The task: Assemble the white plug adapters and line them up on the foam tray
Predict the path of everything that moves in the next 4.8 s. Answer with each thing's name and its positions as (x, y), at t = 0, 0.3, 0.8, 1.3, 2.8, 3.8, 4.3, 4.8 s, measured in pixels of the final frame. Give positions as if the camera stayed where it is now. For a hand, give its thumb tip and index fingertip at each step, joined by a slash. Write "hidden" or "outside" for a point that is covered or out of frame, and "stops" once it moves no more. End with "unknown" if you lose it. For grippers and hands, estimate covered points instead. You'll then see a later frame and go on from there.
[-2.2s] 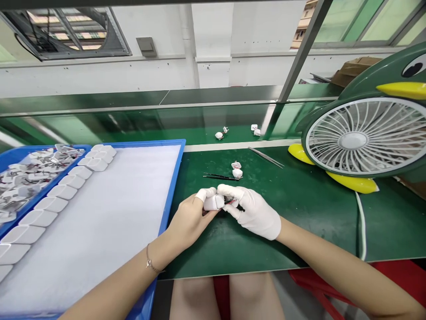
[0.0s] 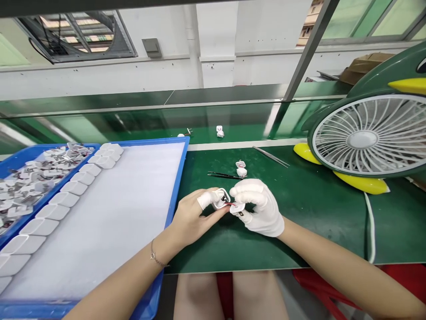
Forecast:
white adapter housing: (220, 198) (221, 202) (209, 182) (190, 179) (213, 193) stops
white plug cap with wired circuit board: (238, 208) (238, 212) (222, 187) (205, 182) (231, 203) (231, 206) (230, 208) (229, 209)
black tweezers: (224, 176) (224, 176) (224, 176) (233, 172) (243, 185) (245, 189) stops
left hand: (225, 208)/(224, 199) (224, 208)/(226, 193) (218, 193)/(209, 172) (205, 188)/(192, 168) (217, 199)/(207, 181) (218, 202)/(211, 182) stops
right hand: (234, 206)/(239, 208) (234, 209)/(240, 213) (243, 173)/(236, 163) (240, 179)/(235, 181) (242, 190)/(241, 192) (241, 193)/(241, 196) stops

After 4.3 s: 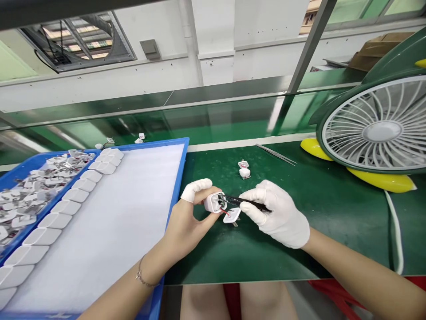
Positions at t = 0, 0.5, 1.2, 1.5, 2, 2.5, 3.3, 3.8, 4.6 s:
white adapter housing: (215, 202) (214, 202) (218, 204) (216, 204) (207, 196) (206, 193) (211, 198) (216, 201) (192, 188)
white plug cap with wired circuit board: (232, 215) (232, 216) (230, 215) (230, 222) (223, 204) (224, 198) (227, 212) (230, 217) (201, 170)
black tweezers: (246, 202) (247, 202) (252, 201) (253, 203) (245, 209) (246, 204) (244, 207) (246, 205) (224, 197)
left hand: (219, 208)/(212, 187) (218, 207)/(211, 188) (223, 215)/(211, 187) (216, 210)/(216, 187) (206, 202)/(210, 182) (206, 199)/(206, 184) (209, 203)/(212, 187) (220, 207)/(210, 183) (199, 188)/(190, 177)
right hand: (243, 201)/(244, 204) (242, 200)/(242, 204) (246, 200)/(246, 204) (250, 203)/(248, 207) (242, 209)/(243, 208) (245, 203)/(246, 202) (243, 206)/(242, 209) (242, 204)/(242, 206) (235, 205)/(232, 201)

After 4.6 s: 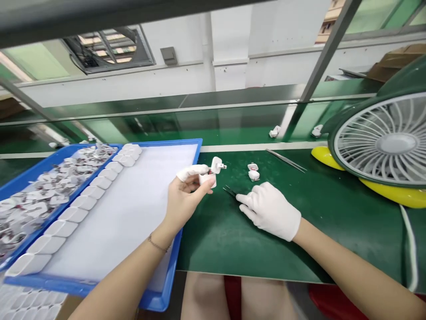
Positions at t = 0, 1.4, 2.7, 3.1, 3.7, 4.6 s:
black tweezers: (234, 194) hidden (239, 202) stops
white adapter housing: hidden hidden hidden (118, 155) (178, 185) (221, 190)
white plug cap with wired circuit board: hidden (233, 138) hidden (231, 137) (235, 147) (246, 179)
left hand: (214, 181)/(206, 171) (72, 163)/(69, 166) (120, 175)/(121, 172) (124, 166)/(128, 166) (180, 192)/(180, 173) (227, 196)/(228, 180)

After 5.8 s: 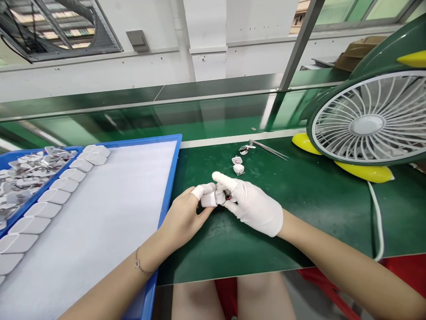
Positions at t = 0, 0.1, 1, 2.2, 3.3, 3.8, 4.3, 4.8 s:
black tweezers: (224, 201) (224, 201) (224, 201) hidden (225, 177) (219, 188) stops
white adapter housing: (210, 199) (210, 200) (202, 192) (211, 208) (185, 184) (200, 191) stops
white plug cap with wired circuit board: (224, 195) (224, 196) (207, 169) (209, 193) (195, 198) (210, 203) stops
left hand: (212, 203)/(214, 189) (213, 204)/(215, 191) (208, 192)/(196, 188) (218, 209)/(204, 191) (198, 192)/(184, 174) (205, 198)/(202, 181) stops
right hand: (226, 197)/(213, 175) (225, 198)/(213, 176) (210, 212)/(225, 187) (214, 217)/(219, 202) (231, 184)/(223, 174) (226, 193)/(218, 185) stops

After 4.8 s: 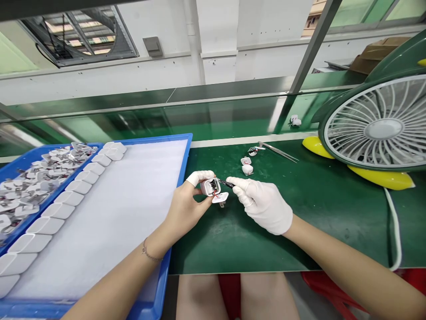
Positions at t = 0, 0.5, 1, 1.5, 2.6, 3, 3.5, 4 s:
black tweezers: (230, 184) (229, 187) (226, 191) (231, 186) (228, 192) (225, 200) (232, 213) (247, 182)
white plug cap with wired circuit board: (220, 198) (222, 200) (222, 200) (216, 189) (219, 205) (218, 209) (227, 211) (230, 192)
right hand: (238, 188)/(229, 180) (236, 190)/(228, 182) (234, 193)/(226, 187) (241, 189)/(230, 184) (238, 196)/(228, 189) (236, 202)/(225, 196) (225, 223)/(220, 198) (232, 191)/(231, 186)

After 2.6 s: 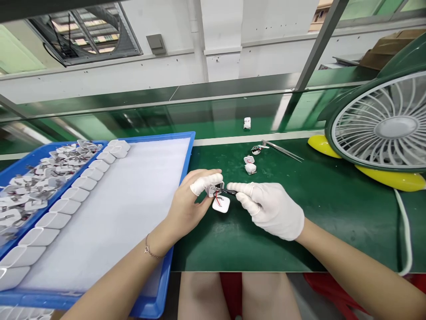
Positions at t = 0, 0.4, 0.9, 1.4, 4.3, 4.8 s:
black tweezers: (230, 191) (227, 199) (234, 212) (250, 181) hidden (230, 187)
white plug cap with wired circuit board: (221, 204) (220, 207) (230, 209) (233, 191) hidden hidden
left hand: (214, 190)/(223, 180) (215, 192)/(222, 181) (218, 198)/(221, 180) (217, 194)/(222, 180) unknown
right hand: (240, 195)/(230, 188) (238, 201)/(228, 195) (228, 222)/(222, 197) (235, 190)/(234, 185) unknown

